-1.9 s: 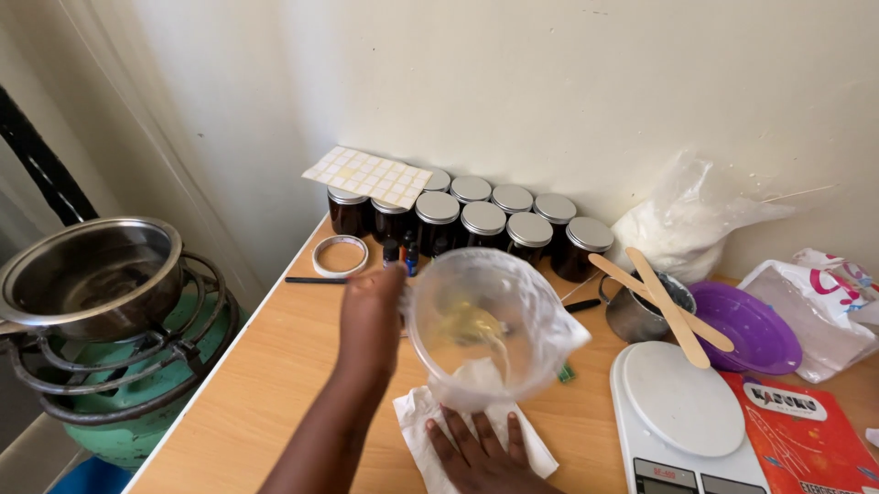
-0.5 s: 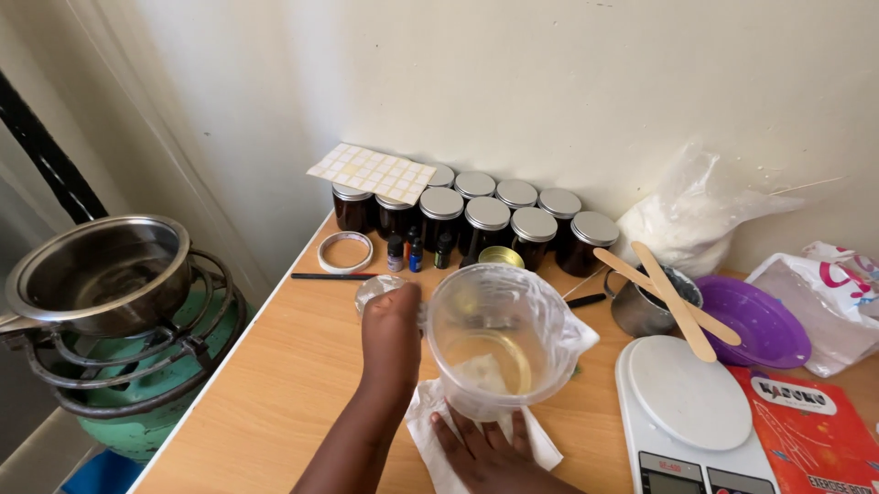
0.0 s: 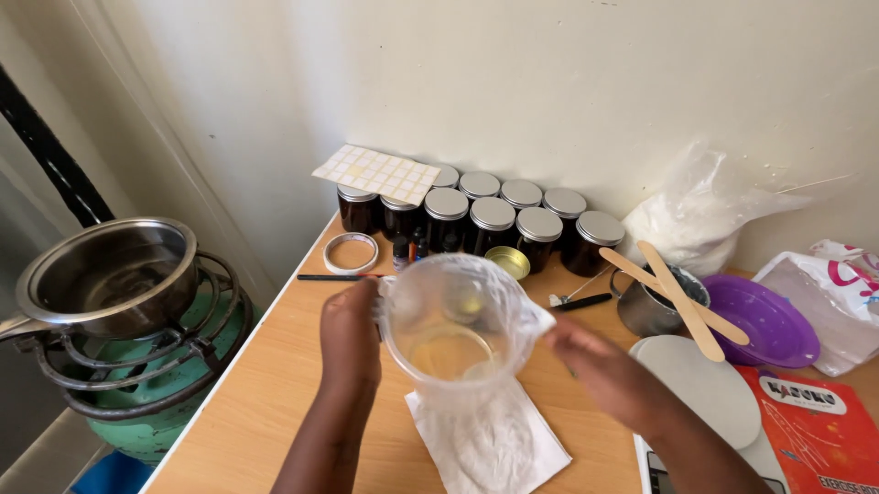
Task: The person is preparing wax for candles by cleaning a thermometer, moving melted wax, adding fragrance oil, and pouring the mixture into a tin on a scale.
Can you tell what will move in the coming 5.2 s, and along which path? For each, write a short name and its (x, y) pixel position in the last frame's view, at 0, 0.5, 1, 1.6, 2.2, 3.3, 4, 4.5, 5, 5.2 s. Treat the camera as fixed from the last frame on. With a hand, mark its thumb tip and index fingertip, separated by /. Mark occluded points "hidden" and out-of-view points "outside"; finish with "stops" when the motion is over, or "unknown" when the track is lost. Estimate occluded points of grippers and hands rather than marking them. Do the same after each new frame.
clear plastic measuring jug: (455, 327) (471, 310) (460, 317) (434, 310) (462, 288) (457, 255) (424, 259) (400, 252) (401, 244) (385, 246)
white paper towel: (486, 436) (486, 436) (486, 436) (486, 436) (486, 436) (486, 436) (471, 422) (481, 419) (464, 424) (464, 424)
white digital kitchen scale: (707, 412) (707, 412) (707, 412) (707, 412) (707, 412) (707, 412) (707, 412) (707, 412) (707, 412) (695, 424)
left hand: (377, 284)/(351, 319) (383, 268)/(352, 306) (374, 280)/(368, 303) (362, 271)/(343, 285) (399, 227)/(374, 252) (384, 227)/(360, 248) (348, 226)/(324, 249) (366, 198)/(346, 204) (319, 211)/(291, 234) (301, 228)/(268, 256)
right hand: (550, 349)/(527, 317) (617, 267)/(537, 251) (598, 295)/(542, 267) (597, 310)/(552, 273) (562, 307)/(554, 277) (561, 454)/(560, 416) (440, 408)/(471, 423) (417, 413)/(454, 434) (599, 408)/(609, 381) (673, 403)/(727, 382)

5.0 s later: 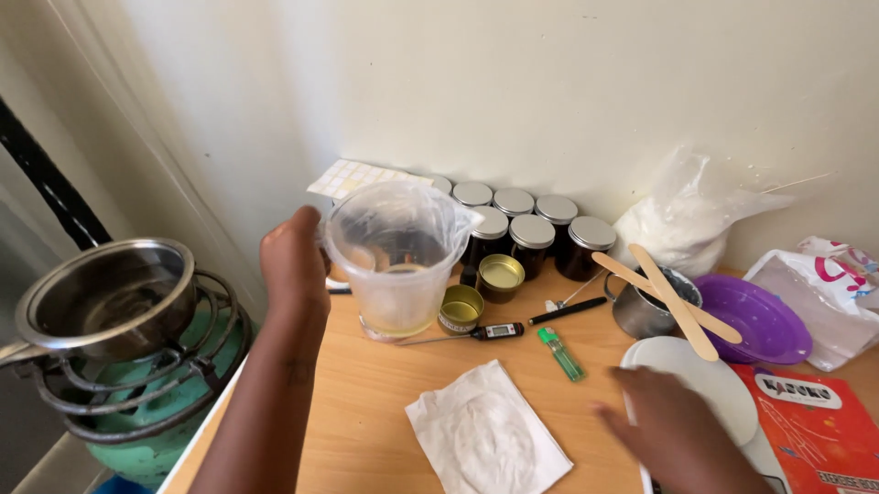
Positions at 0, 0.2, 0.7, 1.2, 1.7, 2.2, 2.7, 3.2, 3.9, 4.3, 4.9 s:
clear plastic measuring jug: (396, 258) (380, 261) (353, 240) (351, 247) (356, 247) (364, 247) (371, 253) (368, 260) stops
white paper towel: (486, 434) (486, 434) (486, 434) (486, 434) (486, 434) (404, 412) (389, 426) stops
white digital kitchen scale: (703, 412) (688, 422) (592, 410) (559, 398) stops
small gold tin: (460, 307) (460, 307) (460, 307) (460, 307) (460, 307) (460, 307) (460, 307) (460, 307) (450, 305) (452, 297) (557, 337)
left hand: (314, 229)/(287, 253) (296, 247)/(265, 275) (265, 236)/(240, 271) (258, 233)/(251, 265) (265, 234)/(237, 271) (263, 231)/(239, 275) (275, 229)/(251, 271) (276, 243)/(247, 273) (270, 236)/(260, 268) (273, 232)/(261, 268) (267, 236)/(237, 273)
right hand: (598, 411)/(606, 385) (670, 404)/(722, 380) (577, 397)/(648, 355) (447, 327)/(481, 287) (442, 367)/(456, 349) (387, 480)/(379, 452) (563, 473)/(552, 455) (599, 471)/(593, 461) (459, 326)/(474, 295) (435, 310)/(466, 277) (613, 353)/(621, 341)

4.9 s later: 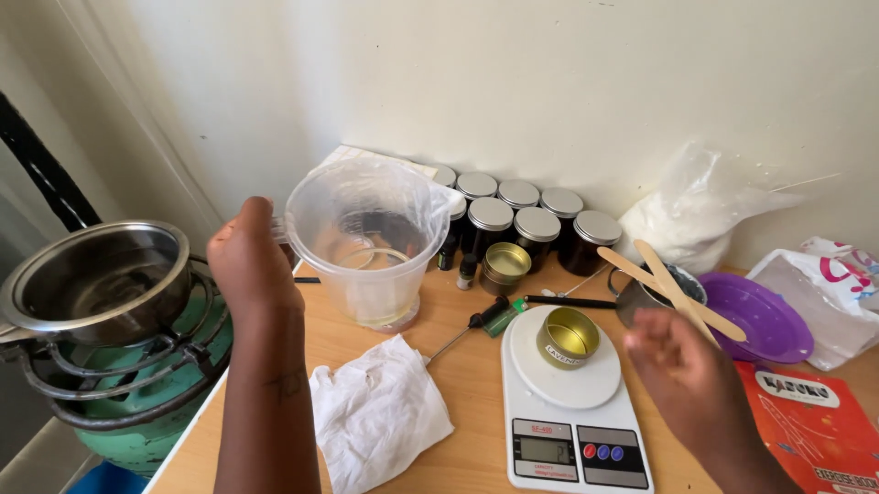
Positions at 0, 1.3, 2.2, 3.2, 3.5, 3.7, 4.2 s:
clear plastic measuring jug: (368, 240) (371, 240) (465, 278) (513, 267) (521, 259) (526, 259) (537, 263)
left hand: (268, 216)/(236, 254) (273, 219)/(243, 254) (403, 226)/(380, 251) (523, 196)/(508, 194) (539, 190)/(528, 186) (545, 193)/(538, 190) (566, 201)/(559, 200)
right hand: (619, 346)/(626, 335) (614, 451)/(609, 444) (622, 330)/(607, 326) stops

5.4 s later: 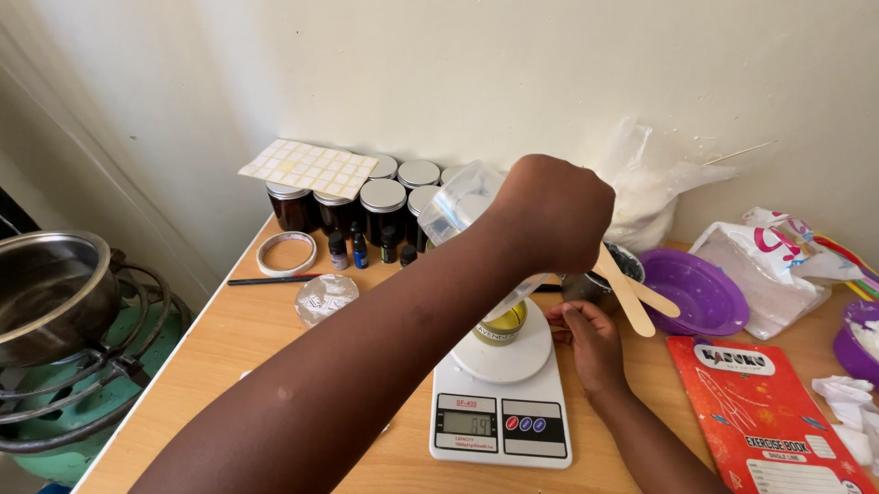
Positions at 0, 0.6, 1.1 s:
clear plastic measuring jug: (481, 231) (507, 227) (511, 219)
left hand: (567, 232)/(560, 243) (607, 274)/(595, 289) (611, 265)/(603, 286)

